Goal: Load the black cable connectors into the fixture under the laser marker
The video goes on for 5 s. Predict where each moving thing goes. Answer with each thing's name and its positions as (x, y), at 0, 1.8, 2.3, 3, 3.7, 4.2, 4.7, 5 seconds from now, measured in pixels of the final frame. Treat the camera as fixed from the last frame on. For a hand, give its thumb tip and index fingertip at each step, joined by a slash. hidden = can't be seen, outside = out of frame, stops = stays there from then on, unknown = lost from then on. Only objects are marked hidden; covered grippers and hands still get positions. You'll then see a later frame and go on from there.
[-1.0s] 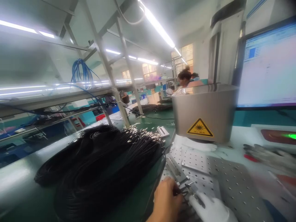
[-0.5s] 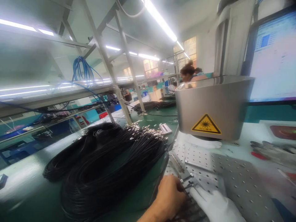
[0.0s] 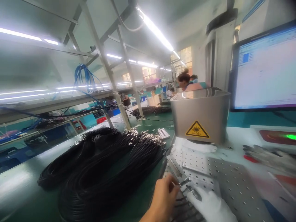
bunch of black cables with metal connectors: (182, 200) (180, 203) (180, 203) (180, 203) (185, 204) (177, 192) (181, 194) (181, 190)
left hand: (177, 188)/(179, 187) (175, 166)/(171, 161) (177, 164)/(174, 160) (180, 159)/(174, 157) (180, 198)/(181, 198) (184, 216)/(184, 208) (189, 217)/(189, 210) outside/(191, 205)

